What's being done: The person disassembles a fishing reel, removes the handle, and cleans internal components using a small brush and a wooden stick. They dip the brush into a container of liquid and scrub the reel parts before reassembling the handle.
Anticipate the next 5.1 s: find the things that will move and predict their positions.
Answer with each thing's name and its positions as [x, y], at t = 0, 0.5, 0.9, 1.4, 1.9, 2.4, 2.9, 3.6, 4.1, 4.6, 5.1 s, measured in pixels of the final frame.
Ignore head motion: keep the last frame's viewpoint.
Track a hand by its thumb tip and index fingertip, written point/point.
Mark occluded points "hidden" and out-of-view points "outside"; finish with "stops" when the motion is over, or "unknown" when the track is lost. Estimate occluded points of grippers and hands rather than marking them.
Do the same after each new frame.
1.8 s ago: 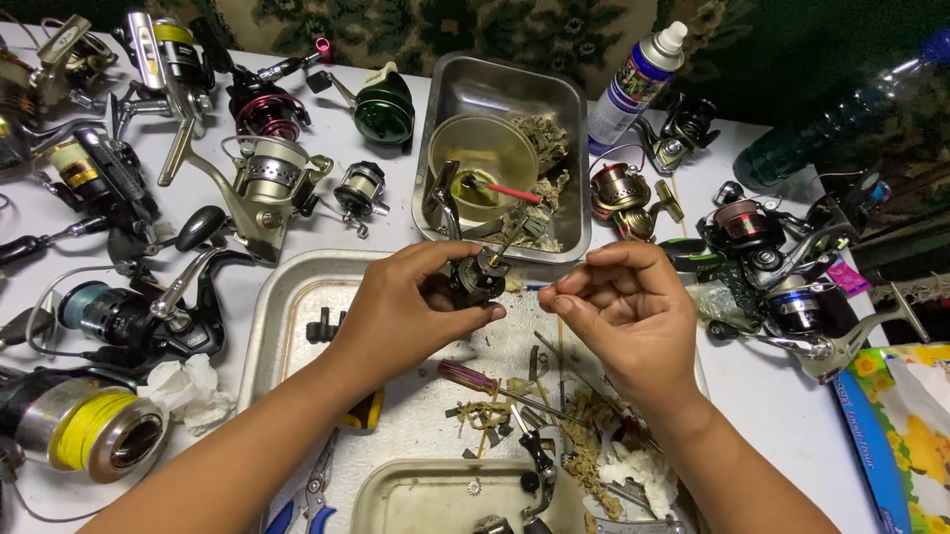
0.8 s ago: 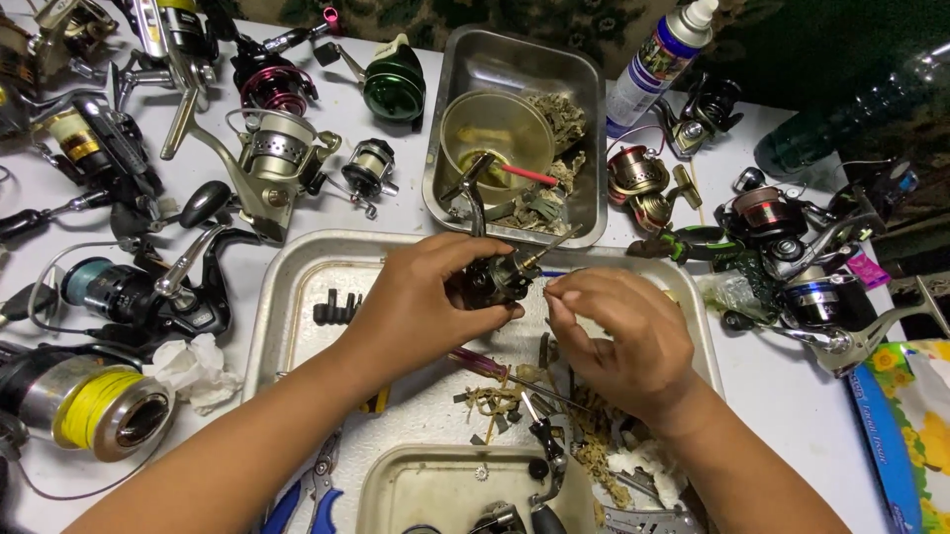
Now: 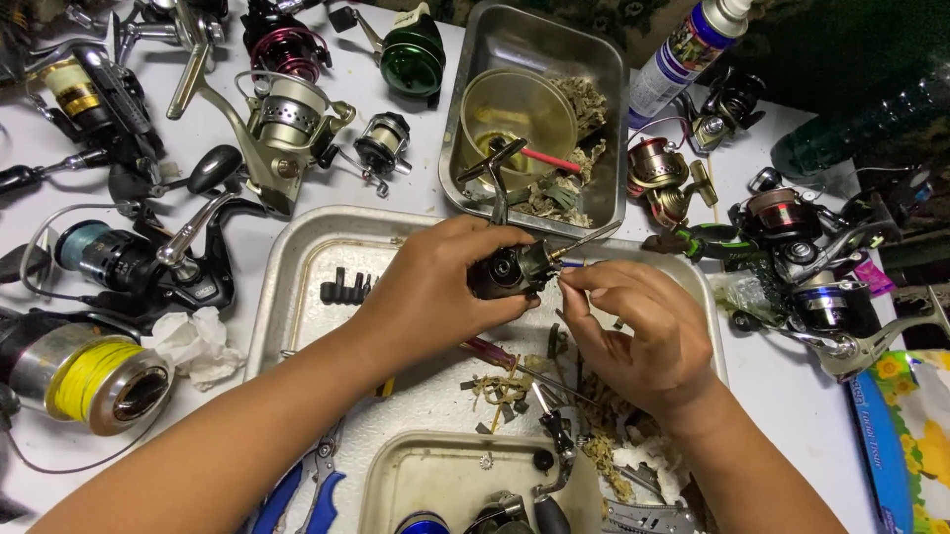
black spinning reel body with exposed shaft: [511, 270] [513, 270] [511, 270] [513, 270] [524, 275] [534, 272] [538, 271] [507, 236] [498, 235] stops
left hand: [518, 301]/[527, 239] [520, 302]/[526, 238] [521, 300]/[527, 239] [521, 301]/[528, 237] [538, 315]/[545, 244] [543, 286]/[548, 247] [543, 285]/[546, 244] [505, 235]/[515, 217] [496, 235]/[507, 203] stops
right hand: [563, 281]/[590, 299] [560, 281]/[581, 306] [559, 282]/[575, 305] [569, 285]/[613, 288] [568, 285]/[603, 312] [560, 294]/[590, 335] [578, 288]/[612, 290] [629, 373]/[614, 332] [623, 406]/[612, 399] [564, 377]/[589, 387] [593, 317]/[598, 339]

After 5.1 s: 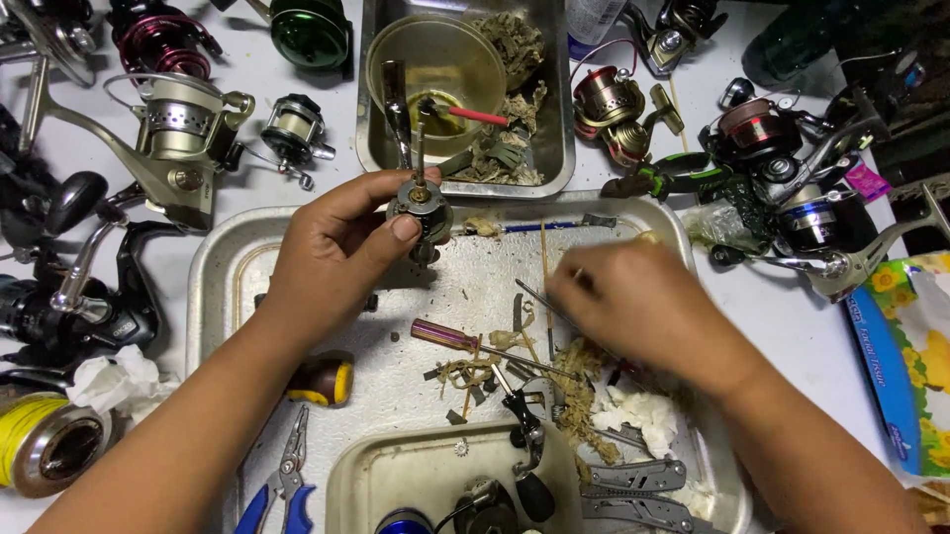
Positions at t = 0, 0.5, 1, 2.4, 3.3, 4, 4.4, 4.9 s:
thin wooden stick with dark tip: [548, 297] [545, 300] [561, 287] [572, 179] [577, 186] [588, 205] [594, 213] [594, 225]
left hand: [413, 224]/[423, 179] [416, 223]/[429, 179] [413, 221]/[420, 177] [431, 237]/[442, 188] stops
right hand: [550, 281]/[562, 302] [573, 247]/[548, 252] [626, 238]/[610, 245] [470, 229]/[473, 203] [464, 224]/[463, 212] [466, 230]/[471, 214] [465, 234]/[476, 223] [467, 238]/[476, 222]

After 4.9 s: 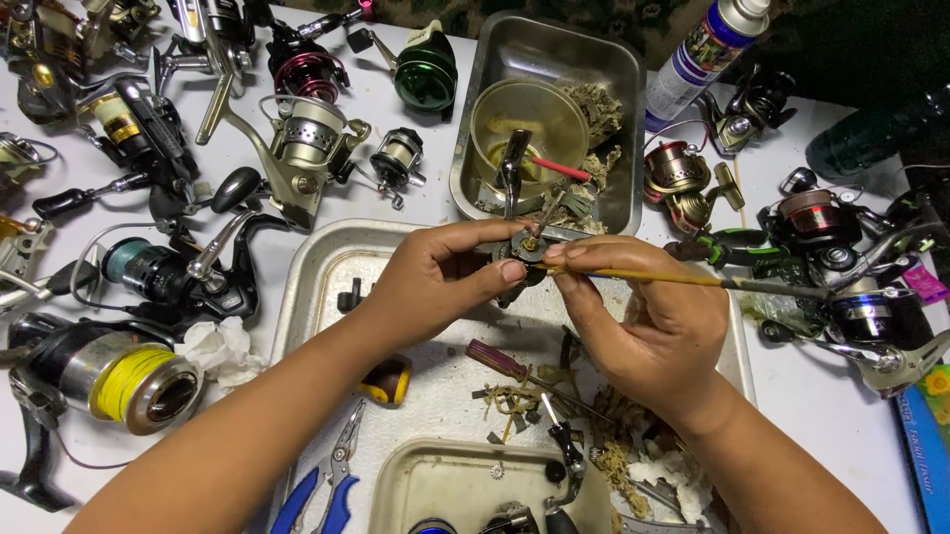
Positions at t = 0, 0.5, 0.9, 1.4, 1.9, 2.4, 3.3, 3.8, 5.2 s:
thin wooden stick with dark tip: [683, 279] [680, 296] [684, 303] [688, 306] [687, 314] [661, 346] [667, 339] [652, 357] [633, 375]
left hand: [518, 271]/[530, 227] [519, 273]/[526, 232] [520, 273]/[526, 232] [521, 275]/[527, 233] [522, 276]/[529, 233] [522, 275]/[527, 231] [517, 268]/[525, 232] [518, 267]/[527, 233] [517, 270]/[535, 252]
right hand: [559, 273]/[571, 260] [557, 272]/[569, 265] [563, 275]/[573, 269] [564, 280]/[573, 269] [565, 285]/[572, 275] [557, 294]/[563, 287] [564, 300]/[569, 290] [556, 294]/[575, 301] [558, 314]/[574, 314]

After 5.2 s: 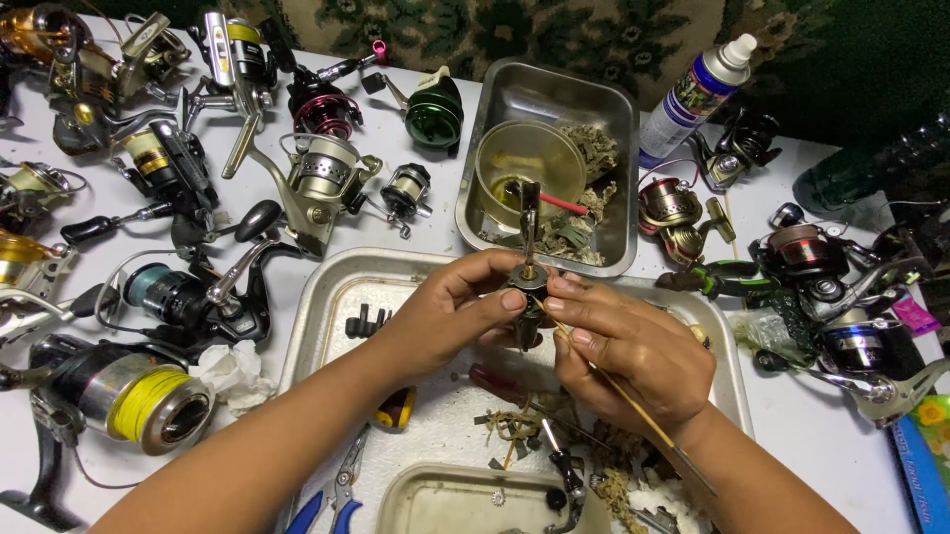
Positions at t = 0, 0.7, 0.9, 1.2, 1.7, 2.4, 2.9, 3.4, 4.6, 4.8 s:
thin wooden stick with dark tip: [629, 400] [583, 406] [583, 407] [589, 408] [647, 390] [647, 392] [672, 381] [639, 383] hidden hidden
left hand: [519, 299]/[536, 282] [521, 298]/[535, 274] [521, 300]/[533, 274] [521, 300]/[532, 274] [523, 305]/[528, 264] [525, 308]/[533, 261] [530, 315]/[534, 266] [528, 308]/[531, 256] [536, 322]/[531, 258] [533, 317]/[525, 253]
right hand: [558, 341]/[573, 341] [552, 344]/[553, 314] [550, 347]/[554, 328] [555, 348]/[555, 316] [570, 330]/[590, 338] [561, 328]/[586, 341] [578, 333]/[602, 335] [556, 325]/[577, 330] [610, 303]/[575, 306] [554, 314]/[553, 299]

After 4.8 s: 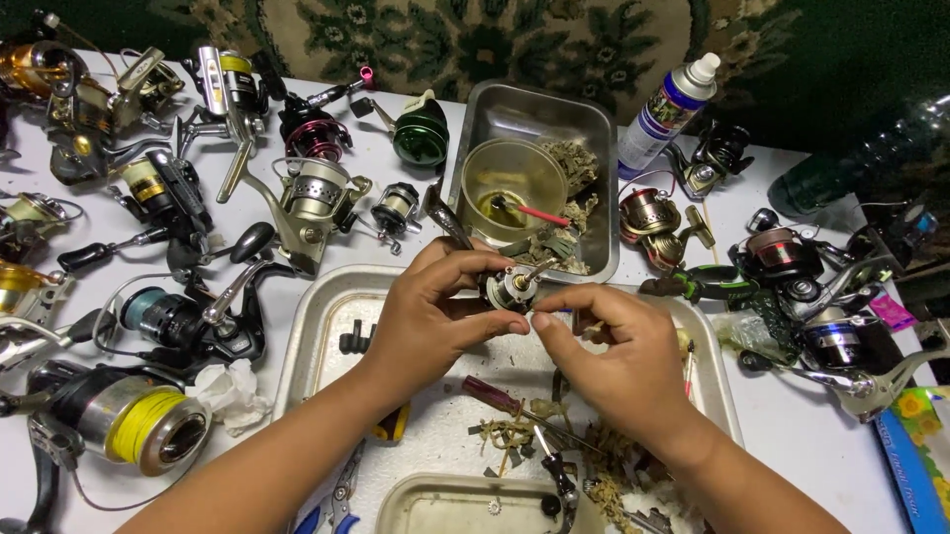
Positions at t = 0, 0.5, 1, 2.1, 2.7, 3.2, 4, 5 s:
black spinning reel body with exposed shaft: [508, 288] [506, 282] [508, 284] [512, 297] [512, 303] [510, 304] [510, 305] [520, 304]
thin wooden stick with dark tip: hidden [588, 329] [599, 304] [572, 376] [570, 377] [572, 374] [573, 378] [586, 380]
left hand: [520, 325]/[509, 263] [508, 309]/[499, 255] [500, 312]/[499, 262] [518, 325]/[512, 274] [517, 328]/[515, 278] [516, 329]/[513, 280] [520, 331]/[518, 279] [525, 323]/[528, 281]
right hand: [539, 321]/[538, 307] [530, 302]/[531, 295] [540, 305]/[538, 307] [569, 296]/[564, 311] [558, 302]/[564, 312] [568, 300]/[561, 311] [559, 303]/[563, 311] [567, 300]/[562, 310]

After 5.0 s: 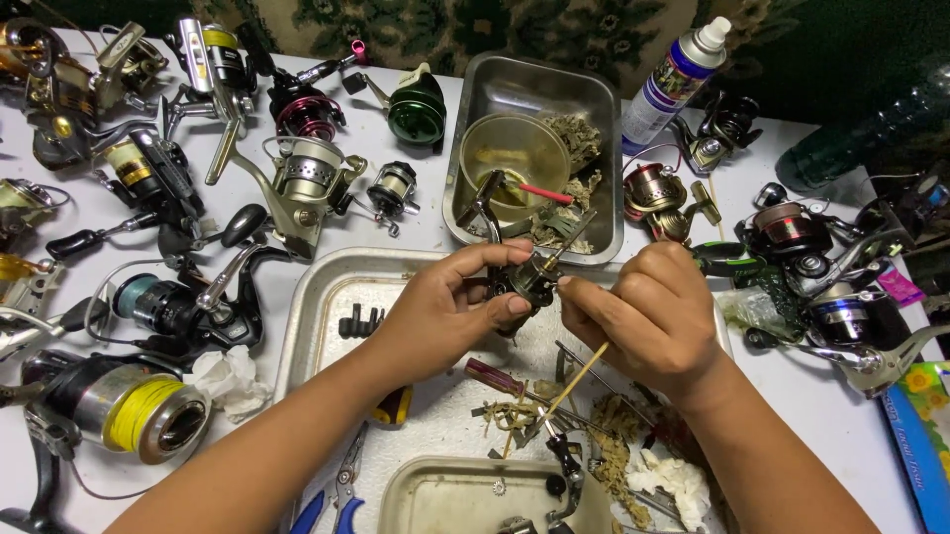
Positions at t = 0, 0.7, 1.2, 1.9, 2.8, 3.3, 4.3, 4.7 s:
thin wooden stick with dark tip: [591, 360] [579, 363] [618, 335] [697, 312] [671, 316] [668, 328] stops
left hand: [527, 304]/[530, 261] [527, 301]/[528, 275] [521, 299]/[523, 282] [528, 308]/[527, 269] [533, 307]/[532, 267] [529, 315]/[525, 273] [527, 311]/[518, 267] [529, 310]/[518, 264]
right hand: [571, 279]/[566, 290] [548, 288]/[552, 310] [574, 304]/[570, 280] [596, 290]/[570, 278] [574, 287]/[557, 280] [568, 294]/[555, 287] [565, 295]/[547, 289] [569, 297]/[554, 295]

